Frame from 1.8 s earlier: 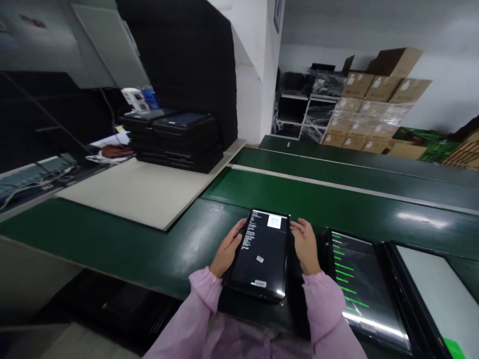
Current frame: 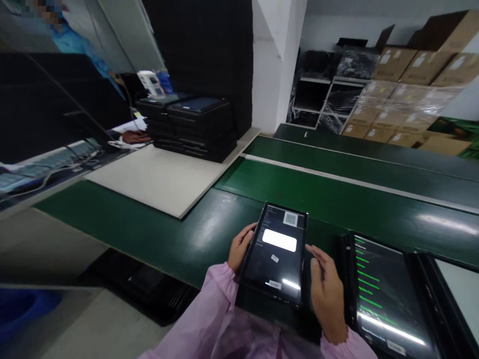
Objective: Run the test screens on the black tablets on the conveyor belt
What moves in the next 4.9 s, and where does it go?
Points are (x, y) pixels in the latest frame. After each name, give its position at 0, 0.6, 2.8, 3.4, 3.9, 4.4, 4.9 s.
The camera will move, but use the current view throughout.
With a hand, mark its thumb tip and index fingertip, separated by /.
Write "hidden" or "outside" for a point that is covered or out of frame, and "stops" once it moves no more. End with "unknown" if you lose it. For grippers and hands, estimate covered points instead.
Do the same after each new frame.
black tablet with two stickers: (276, 253) (277, 250) (420, 211) stops
black tablet: (388, 297) (388, 297) (388, 297) (388, 297) (388, 297) (384, 299) (379, 305)
left hand: (252, 230)/(258, 224) (252, 230)/(258, 224) (258, 234)/(257, 226) (350, 240)/(350, 234) (349, 234)/(351, 233) (349, 235)/(350, 234) (358, 239)/(351, 235)
right hand: (311, 260)/(306, 248) (306, 258)/(301, 250) (294, 247)/(290, 235) (394, 319)/(386, 296) (381, 280)/(372, 262) outside/(433, 352) outside/(427, 348)

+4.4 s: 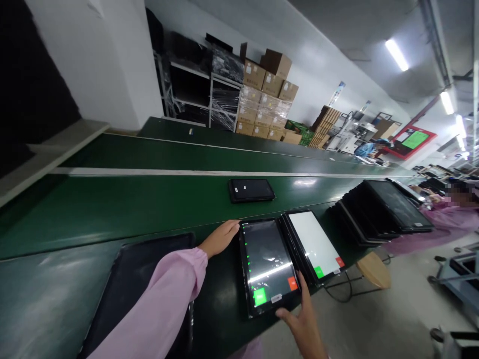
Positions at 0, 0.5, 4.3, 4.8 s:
black tablet: (269, 262) (266, 271) hidden (319, 241)
black tablet: (146, 294) (146, 294) (160, 258) (151, 298)
left hand: (239, 225)/(243, 222) (243, 226)/(242, 223) (150, 243)/(148, 223) (82, 333)/(100, 299)
right hand: (282, 301)/(298, 273) (275, 312)/(295, 274) unknown

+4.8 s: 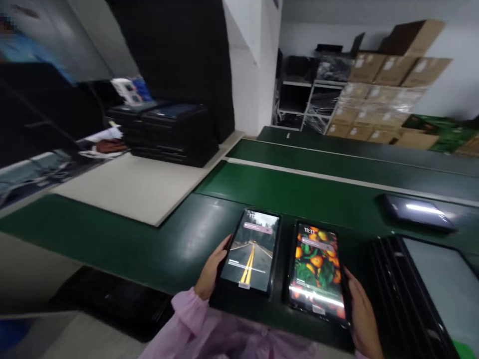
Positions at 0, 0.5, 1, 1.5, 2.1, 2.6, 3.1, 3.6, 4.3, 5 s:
left hand: (226, 248)/(230, 235) (238, 246)/(231, 230) (227, 277)/(220, 251) (232, 268)/(223, 245) (236, 256)/(227, 243) (226, 259)/(220, 244) (268, 301)/(273, 274) (250, 283)/(255, 264) (237, 270)/(237, 253) (235, 274)/(239, 258)
right hand: (350, 281)/(344, 270) (335, 283)/(341, 270) (333, 312)/(349, 287) (331, 298)/(345, 282) (331, 288)/(345, 280) (341, 293)/(353, 281) (324, 293)/(325, 277) (325, 294)/(326, 276) (341, 293)/(340, 281) (328, 293)/(330, 277)

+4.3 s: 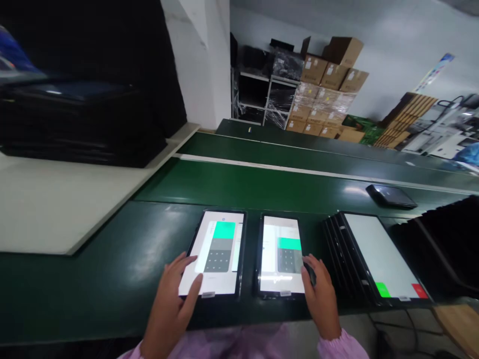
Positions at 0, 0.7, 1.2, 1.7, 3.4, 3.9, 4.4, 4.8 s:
right hand: (302, 269)/(302, 259) (292, 273)/(293, 258) (298, 271)/(299, 254) (311, 231)/(302, 226) unknown

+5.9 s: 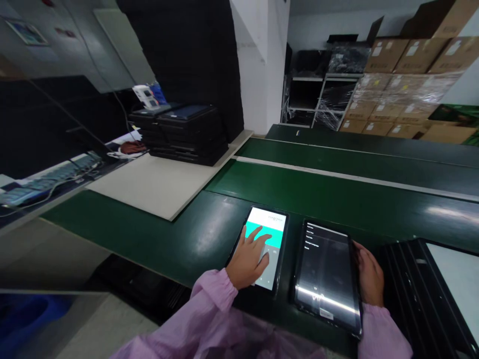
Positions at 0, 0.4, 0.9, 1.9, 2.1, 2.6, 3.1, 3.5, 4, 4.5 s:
left hand: (265, 253)/(273, 238) (245, 223)/(245, 212) (250, 217)/(254, 208) (247, 218)/(251, 211) (247, 218)/(251, 210) (250, 216)/(251, 207) (246, 215)/(250, 208) (247, 216)/(250, 208) (251, 211)/(255, 205) (253, 214)/(256, 204)
right hand: (360, 250)/(354, 243) (360, 249)/(354, 243) (352, 249)/(352, 241) (354, 253)/(354, 243) (353, 254)/(353, 242) (352, 253)/(352, 242) (347, 251)/(351, 242) (348, 248)/(351, 242) (345, 240)/(350, 241) (350, 245)/(351, 243)

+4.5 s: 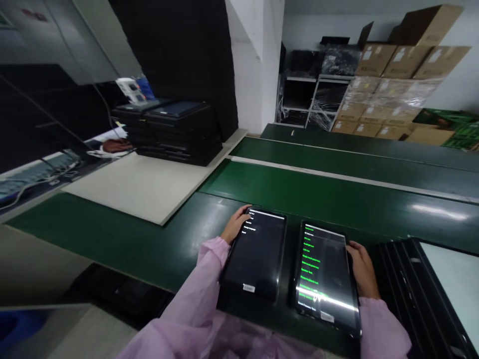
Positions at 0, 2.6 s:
right hand: (347, 245)/(347, 242) (241, 309)/(271, 267)

